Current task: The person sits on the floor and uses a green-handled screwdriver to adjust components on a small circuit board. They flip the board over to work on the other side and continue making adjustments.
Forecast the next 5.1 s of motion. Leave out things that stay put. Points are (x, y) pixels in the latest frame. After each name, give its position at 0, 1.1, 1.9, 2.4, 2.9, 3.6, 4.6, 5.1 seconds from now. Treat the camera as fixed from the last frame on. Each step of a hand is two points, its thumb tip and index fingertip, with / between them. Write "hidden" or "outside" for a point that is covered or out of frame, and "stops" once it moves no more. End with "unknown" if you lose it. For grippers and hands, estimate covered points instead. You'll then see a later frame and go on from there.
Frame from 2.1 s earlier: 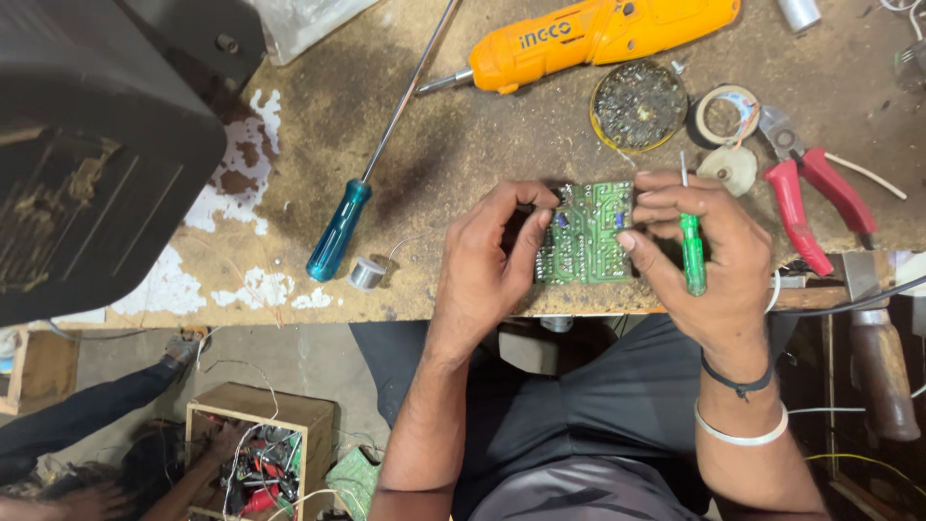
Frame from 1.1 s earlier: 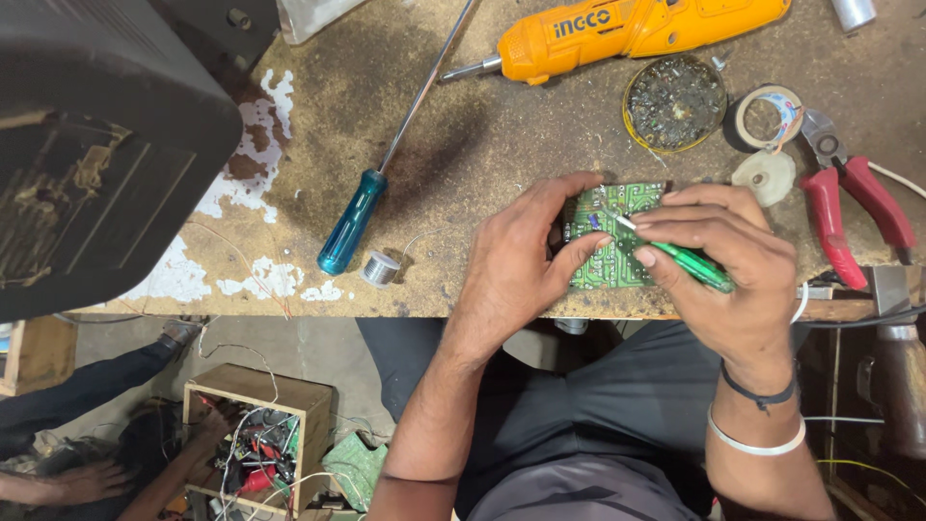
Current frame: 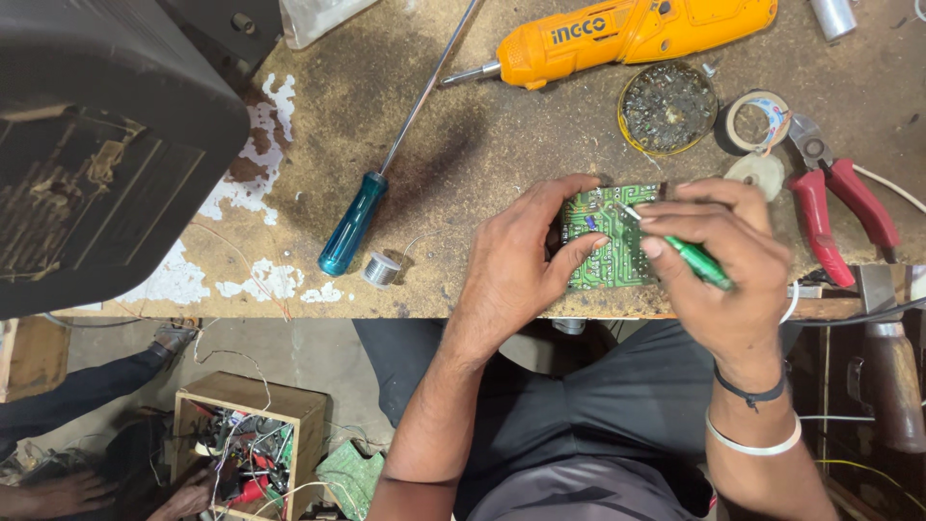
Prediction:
small green circuit board: (612, 236) (604, 238) (601, 235) (595, 227) (588, 209) (586, 188) (599, 183) (600, 185)
small green-handled screwdriver: (684, 250) (655, 267) (656, 251) (661, 253) (651, 241) (655, 236) (677, 231) (669, 233)
left hand: (608, 241)/(591, 177) (606, 241)/(591, 180) (594, 238)/(585, 177) (587, 230)/(545, 130) (609, 268)/(551, 123) (606, 249)/(570, 124) (618, 249)/(574, 122) (615, 250)/(570, 124)
right hand: (635, 246)/(641, 229) (626, 251)/(632, 238) (622, 251)/(624, 231) (624, 251)/(627, 228) (619, 239)/(616, 213) (624, 222)/(623, 208) (637, 216)/(639, 212) (631, 224)/(634, 217)

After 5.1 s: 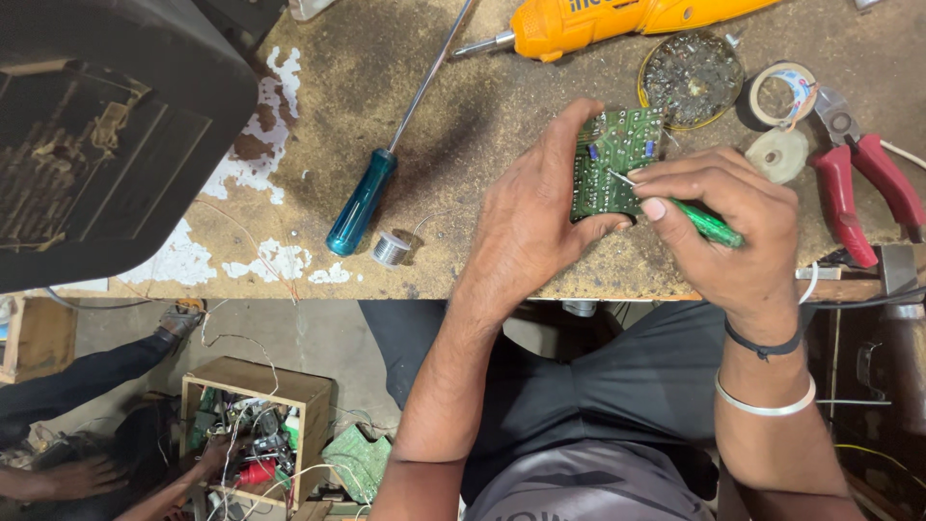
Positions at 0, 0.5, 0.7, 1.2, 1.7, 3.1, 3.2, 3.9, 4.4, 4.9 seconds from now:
small green-handled screwdriver: (686, 213) (701, 208) (698, 210) (704, 208) (686, 211) (685, 210) (683, 210) (689, 205) (677, 212) (674, 208)

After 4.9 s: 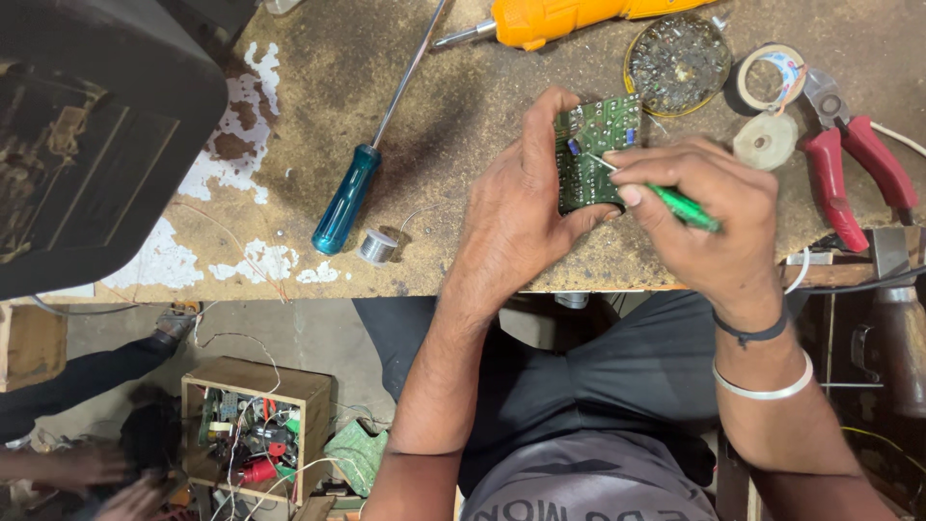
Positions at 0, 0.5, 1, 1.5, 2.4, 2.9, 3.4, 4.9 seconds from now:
small green-handled screwdriver: (663, 195) (675, 187) (662, 192) (643, 196) (666, 186) (678, 186) (694, 199) (662, 220)
left hand: (618, 216)/(565, 93) (620, 217)/(567, 94) (614, 214)/(562, 91) (598, 212)/(557, 92) (609, 211)/(565, 89) (615, 217)/(573, 89) (625, 237)/(574, 75) (632, 219)/(568, 86)
right hand: (625, 183)/(629, 171) (623, 181)/(626, 172) (623, 181)/(625, 169) (609, 193)/(609, 175) (631, 177)/(633, 158) (636, 175)/(640, 152) (658, 173)/(657, 177) (634, 214)/(633, 192)

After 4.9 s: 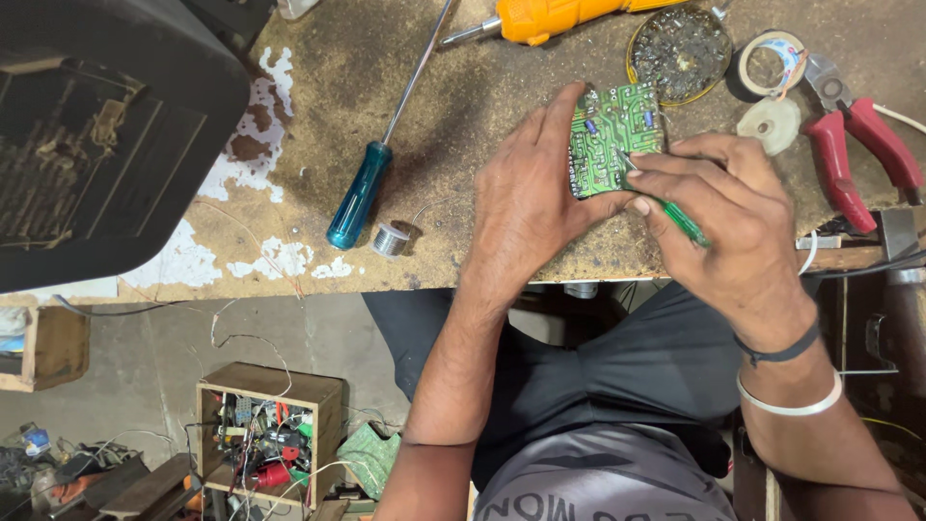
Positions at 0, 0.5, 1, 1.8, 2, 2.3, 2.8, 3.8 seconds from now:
small green circuit board: (615, 139) (616, 144) (642, 118) (610, 159) (611, 155) (617, 168) (620, 174) (622, 165)
small green-handled screwdriver: (668, 207) (678, 199) (710, 209) (684, 196) (678, 213) (661, 212) (666, 214) (671, 206)
left hand: (639, 209)/(572, 80) (638, 219)/(580, 81) (603, 172)/(590, 97) (630, 193)/(570, 72) (637, 203)/(592, 97) (639, 212)/(601, 131) (641, 213)/(601, 132) (624, 200)/(607, 136)
right hand: (640, 203)/(638, 180) (643, 197)/(640, 170) (678, 192)/(687, 187) (647, 191)/(660, 165) (632, 198)/(639, 170) (618, 212)/(625, 181) (637, 205)/(635, 184) (643, 198)/(646, 183)

